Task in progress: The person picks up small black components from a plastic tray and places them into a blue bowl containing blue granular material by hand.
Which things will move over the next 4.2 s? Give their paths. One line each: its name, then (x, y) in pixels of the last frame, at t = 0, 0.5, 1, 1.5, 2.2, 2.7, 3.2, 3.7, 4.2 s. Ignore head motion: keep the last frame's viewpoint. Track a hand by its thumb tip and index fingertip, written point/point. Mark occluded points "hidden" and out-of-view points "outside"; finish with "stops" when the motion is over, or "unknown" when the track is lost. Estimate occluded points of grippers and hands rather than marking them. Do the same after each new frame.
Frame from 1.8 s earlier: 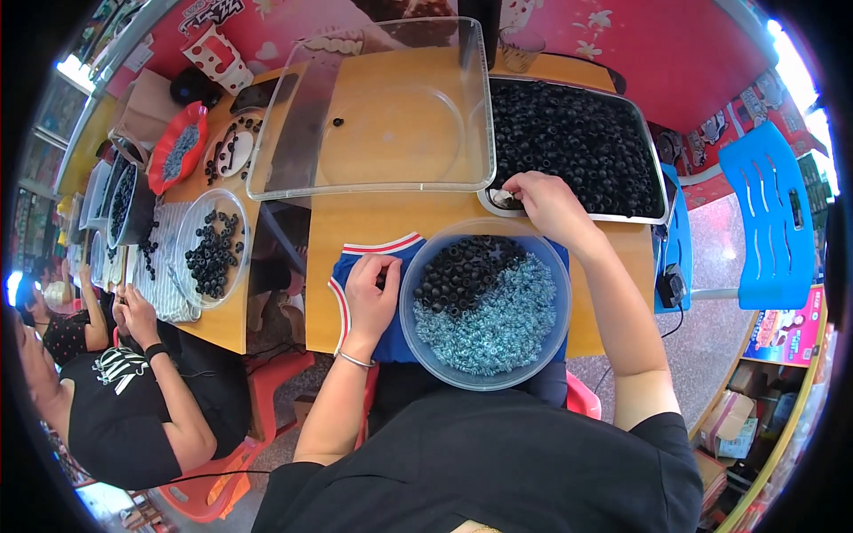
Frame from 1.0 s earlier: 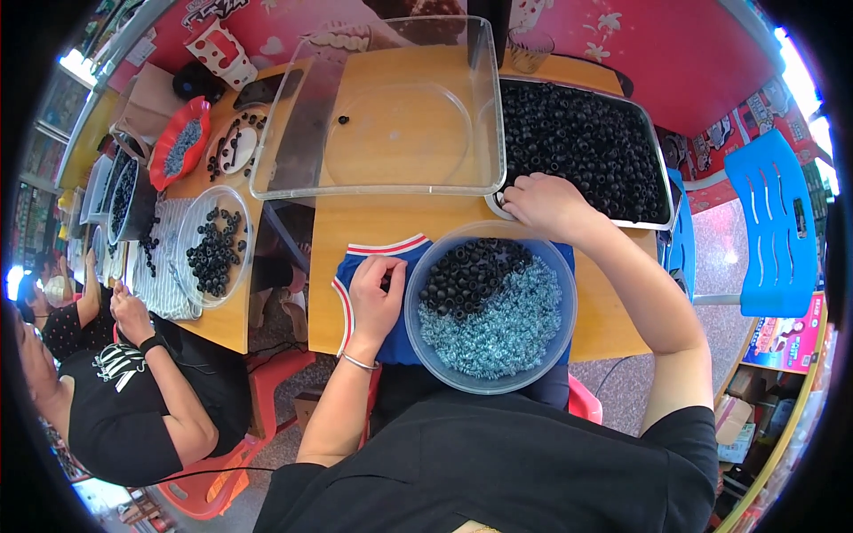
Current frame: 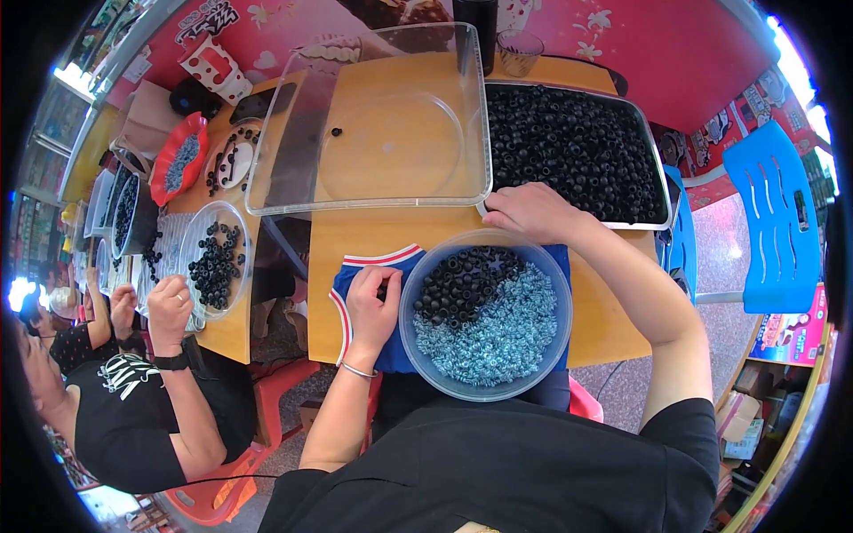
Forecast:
handful of small black components: hidden hidden (536, 237) (502, 276) (514, 276) (512, 280) (515, 294) (517, 287) hidden
left hand: (401, 272)/(399, 274) (400, 271)/(398, 273) (394, 268)/(397, 268) (500, 310)/(498, 291) (463, 287)/(465, 270) (498, 282)/(507, 266) (513, 291)/(517, 278) (496, 295)/(504, 278) (450, 296)/(451, 283)
right hand: (490, 215)/(505, 209) (488, 206)/(502, 207) (529, 177)/(538, 208) (511, 233)/(500, 241) (541, 238)/(500, 225) (537, 238)/(495, 231) (532, 239)/(488, 237) (542, 250)/(517, 254) (526, 220)/(502, 232)

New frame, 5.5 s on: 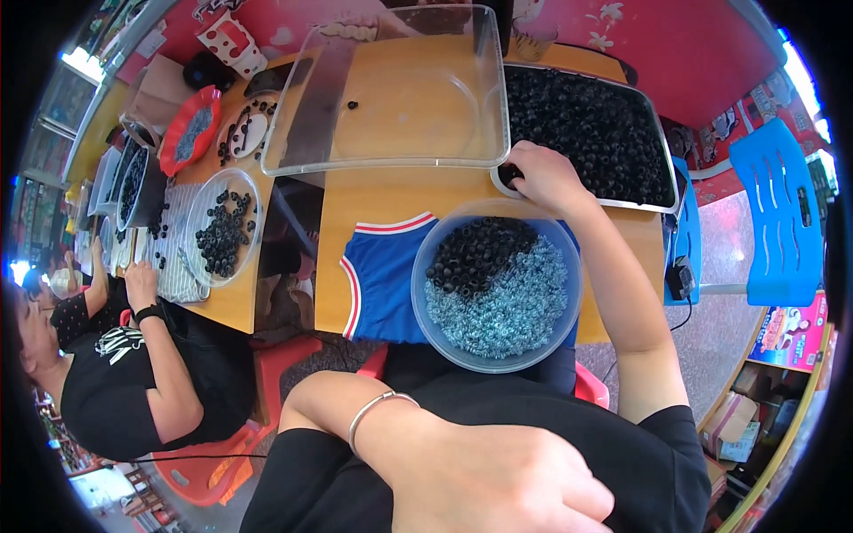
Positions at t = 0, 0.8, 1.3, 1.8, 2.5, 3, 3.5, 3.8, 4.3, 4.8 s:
left hand: outside (389, 259)/(404, 272) (398, 259)/(408, 267) (400, 260)/(408, 268) (403, 260)/(408, 267) stops
right hand: (521, 180)/(510, 163) (509, 175)/(515, 178) (506, 173)/(522, 180) (520, 186)/(521, 185) (524, 174)/(512, 168) (526, 182)/(517, 179) (521, 188)/(520, 186) (523, 195)/(523, 188) (527, 231)/(518, 221) (536, 172)/(534, 171)

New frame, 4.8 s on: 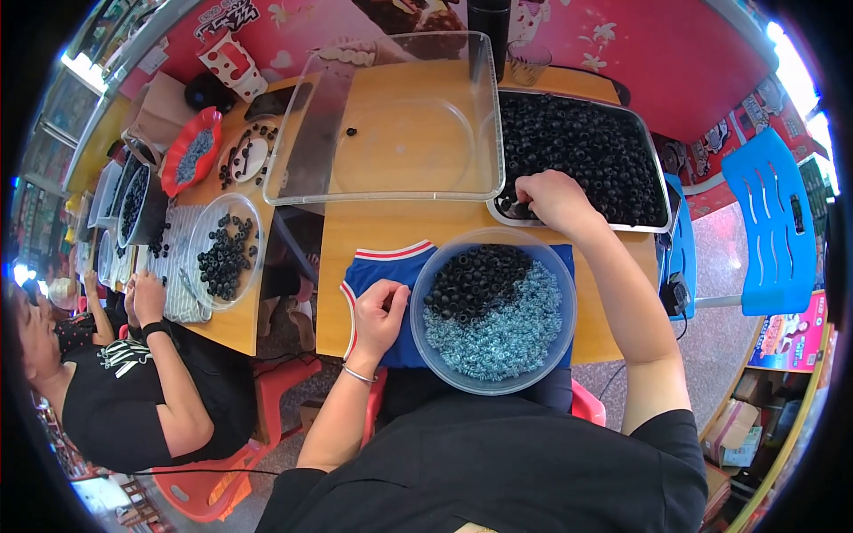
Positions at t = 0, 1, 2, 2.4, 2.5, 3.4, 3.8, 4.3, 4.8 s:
left hand: (408, 284)/(406, 289) (408, 284)/(407, 288) (455, 315)/(459, 301) (447, 319)/(451, 307) (447, 326)/(450, 312) (442, 350)/(449, 340) (436, 345)/(445, 334) (488, 352)/(484, 336) (483, 345)/(481, 338)
right hand: (533, 197)/(530, 196) (535, 203)/(528, 203) (538, 285)/(534, 276) (520, 305)/(516, 300) (519, 302)/(515, 297) (515, 327)/(509, 321) (503, 335)/(502, 331) (495, 340)/(498, 340) (487, 336)/(493, 340)

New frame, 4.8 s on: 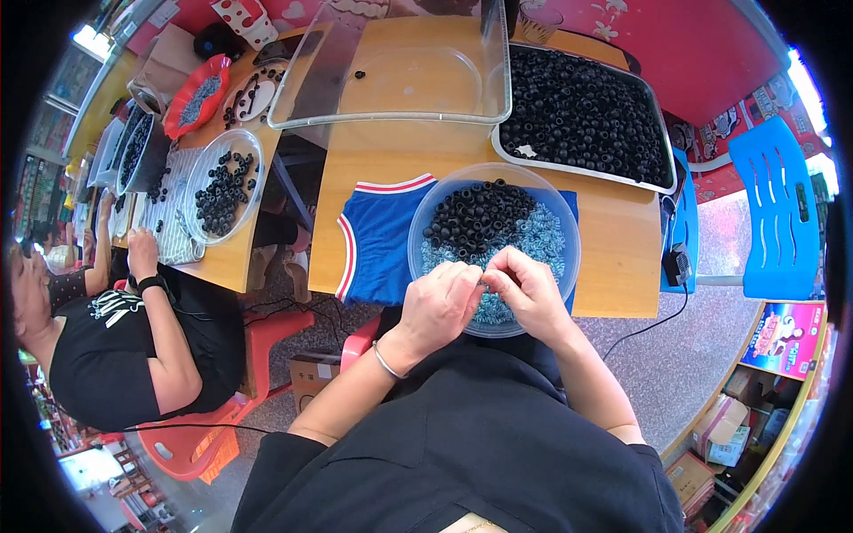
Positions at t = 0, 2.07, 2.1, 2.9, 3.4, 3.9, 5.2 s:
left hand: (482, 281)/(481, 271) (481, 282)/(477, 289) (479, 281)/(477, 290) (481, 285)/(467, 294) (484, 290)/(483, 274) (488, 290)/(482, 289) (471, 264)/(465, 301)
right hand: (487, 272)/(493, 277) (490, 290)/(495, 285) (491, 288)/(494, 284) (504, 275)/(510, 266) (494, 283)/(497, 275) (494, 292)/(498, 284) (494, 292)/(494, 291)

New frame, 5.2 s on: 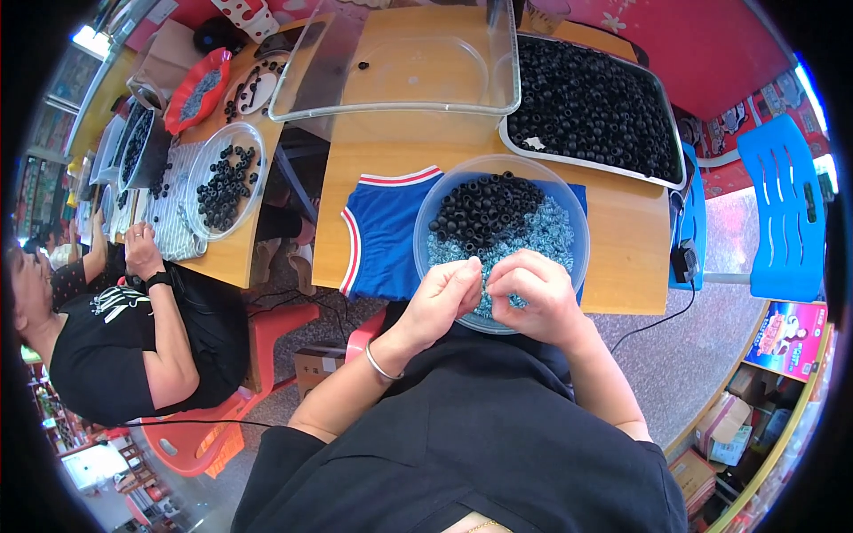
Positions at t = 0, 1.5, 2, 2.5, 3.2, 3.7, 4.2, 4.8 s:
small black ring component: hidden (457, 273) (470, 285) (466, 286) (455, 263) (460, 264) (462, 265) (464, 273)
left hand: (478, 259)/(472, 296) (449, 270)/(465, 248) (468, 284)/(469, 268) (471, 286)/(473, 274) (453, 257)/(466, 244) (459, 259)/(470, 247) (462, 260)/(475, 249) (469, 266)/(474, 262)
right hand: (501, 287)/(502, 287) (508, 271)/(503, 257) (488, 289)/(490, 279) (523, 206)/(524, 198) (504, 219)/(499, 208) (491, 270)/(484, 258) (493, 273)/(491, 265) (488, 287)/(491, 280)

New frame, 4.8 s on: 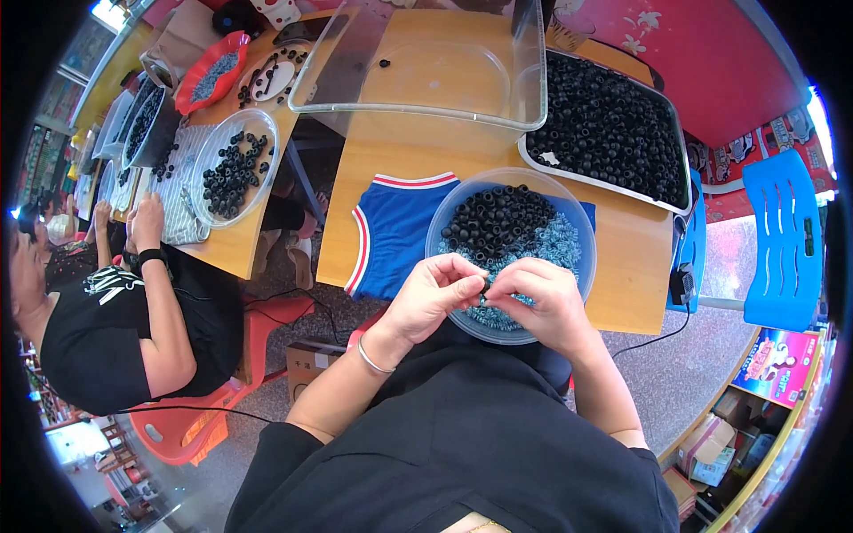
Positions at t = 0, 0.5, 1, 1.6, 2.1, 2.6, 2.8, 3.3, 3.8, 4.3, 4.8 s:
small black ring component: (485, 285) (485, 291) (484, 271) (491, 270) (451, 178) (405, 88) stops
small black ring component: hidden hidden hidden hidden hidden hidden hidden hidden (452, 260) (476, 270) (482, 278)
left hand: (480, 275)/(484, 272) (485, 273)/(477, 254) (483, 267)/(480, 242) (488, 270)/(485, 262) (465, 100)/(465, 86) (470, 236)/(483, 222) (469, 235)/(480, 222) (450, 261)/(457, 248) (448, 258)/(455, 246) (480, 274)/(481, 248) (488, 284)/(485, 250)
right hand: (497, 297)/(502, 291) (492, 300)/(491, 274) (490, 293)/(491, 262) (499, 279)/(505, 267) (554, 239)/(554, 225) (515, 232)/(509, 219) (527, 237)/(523, 228) (518, 269)/(515, 266) (502, 276)/(502, 271) (506, 271)/(501, 260) (500, 280)/(497, 268)

